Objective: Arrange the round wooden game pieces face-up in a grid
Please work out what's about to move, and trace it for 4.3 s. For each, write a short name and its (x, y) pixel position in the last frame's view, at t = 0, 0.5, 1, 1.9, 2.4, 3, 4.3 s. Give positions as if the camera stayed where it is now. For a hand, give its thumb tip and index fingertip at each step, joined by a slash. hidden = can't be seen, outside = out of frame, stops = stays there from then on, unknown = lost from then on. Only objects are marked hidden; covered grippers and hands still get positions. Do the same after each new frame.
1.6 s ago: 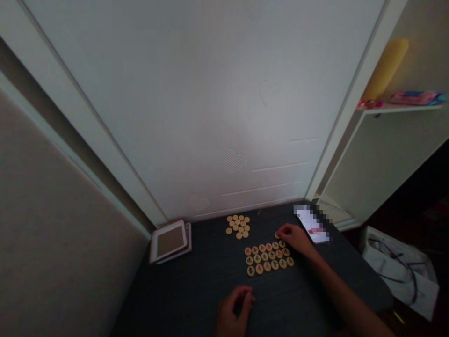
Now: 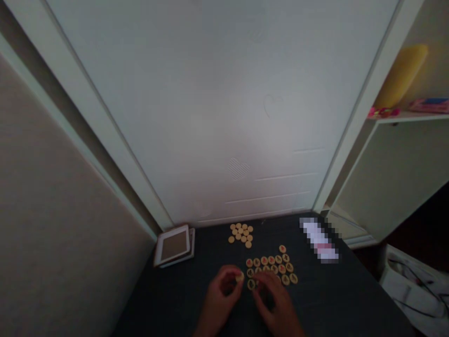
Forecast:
round wooden piece with black character: (240, 277) (249, 304) (248, 304) (247, 309) (248, 303) (249, 306) (251, 307)
left hand: (243, 277)/(241, 274) (251, 306)/(254, 302) (251, 310)/(251, 301) (247, 306)/(247, 306) (249, 310)/(249, 301) (252, 314)/(253, 302) (252, 313)/(253, 305)
right hand: (256, 291)/(252, 278) (253, 309)/(250, 308) (253, 311)/(249, 305) (248, 318)/(245, 306) (251, 314)/(248, 299) (253, 312)/(250, 302) (253, 307)/(252, 305)

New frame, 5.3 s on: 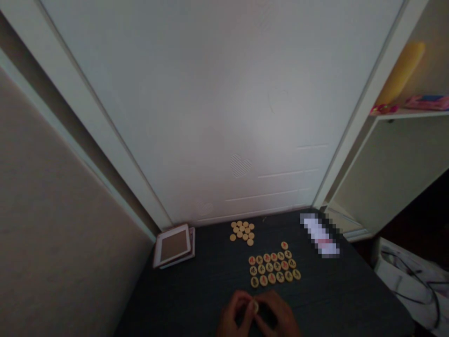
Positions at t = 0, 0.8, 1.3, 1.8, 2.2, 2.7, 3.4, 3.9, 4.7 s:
right hand: (256, 315)/(252, 306) (257, 314)/(253, 303) (259, 313)/(255, 306) (259, 310)/(257, 311) (262, 308)/(256, 305) (259, 314)/(254, 301) (258, 308)/(256, 304) (258, 304)/(257, 305) (259, 304)/(257, 303)

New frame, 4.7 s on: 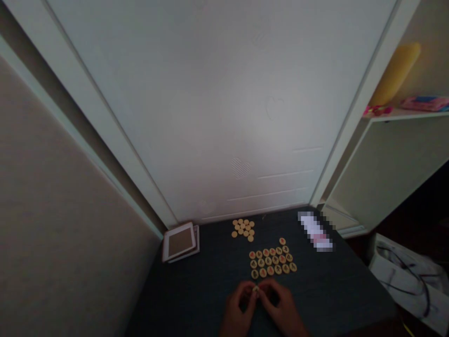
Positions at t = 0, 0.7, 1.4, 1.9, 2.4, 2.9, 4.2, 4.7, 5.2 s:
round wooden piece with black character: (256, 290) (260, 285) (275, 233) (274, 236) (274, 239) (275, 242) stops
round wooden piece with red character: (234, 234) (234, 234) (234, 234) (234, 234) (234, 234) (234, 234) (239, 252) (252, 288) (253, 288)
left hand: (258, 292)/(259, 290) (257, 292)/(257, 291) (256, 293)/(256, 292) (257, 294)/(256, 292) (257, 294)/(256, 289) (258, 295)/(257, 292) (243, 254)/(242, 247) (255, 294)/(256, 290) (256, 297)/(258, 290)
right hand: (258, 292)/(257, 292) (262, 288)/(259, 287) (273, 232)/(273, 233) (273, 236)/(273, 237) (274, 238)/(273, 240) (275, 239)/(274, 242) (268, 280)/(263, 275) (258, 297)/(254, 295) (258, 296)/(254, 294)

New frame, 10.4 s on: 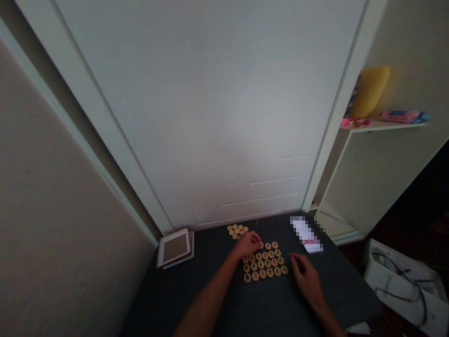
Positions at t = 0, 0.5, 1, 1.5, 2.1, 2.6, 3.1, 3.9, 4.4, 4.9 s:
round wooden game piece: (243, 243) (243, 243) (243, 243) (243, 243) (243, 243) (243, 243) (237, 247) (246, 295) stops
right hand: (292, 259)/(289, 255) (274, 249)/(267, 247) (278, 250)/(269, 246) (288, 263)/(282, 258) (271, 289)/(265, 294) (261, 290)/(255, 296) unknown

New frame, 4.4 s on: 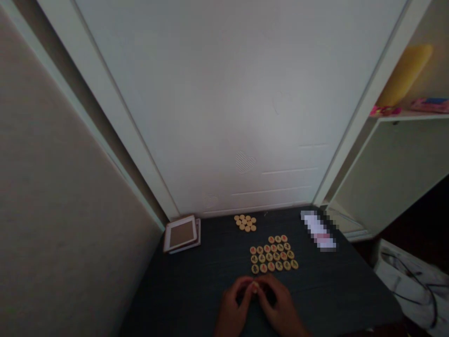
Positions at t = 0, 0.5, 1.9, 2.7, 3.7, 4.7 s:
round wooden game piece: (255, 286) (254, 285) (256, 286) (256, 289) (261, 289) (266, 236)
left hand: (255, 288)/(257, 285) (258, 293)/(257, 286) (257, 291)/(258, 287) (256, 289)/(256, 286) (262, 289)/(263, 281) (266, 237)/(267, 235)
right hand: (258, 291)/(254, 286) (259, 288)/(257, 290) (257, 289)/(258, 293) (257, 291)/(258, 294) (263, 286)/(265, 290) (280, 246)/(272, 238)

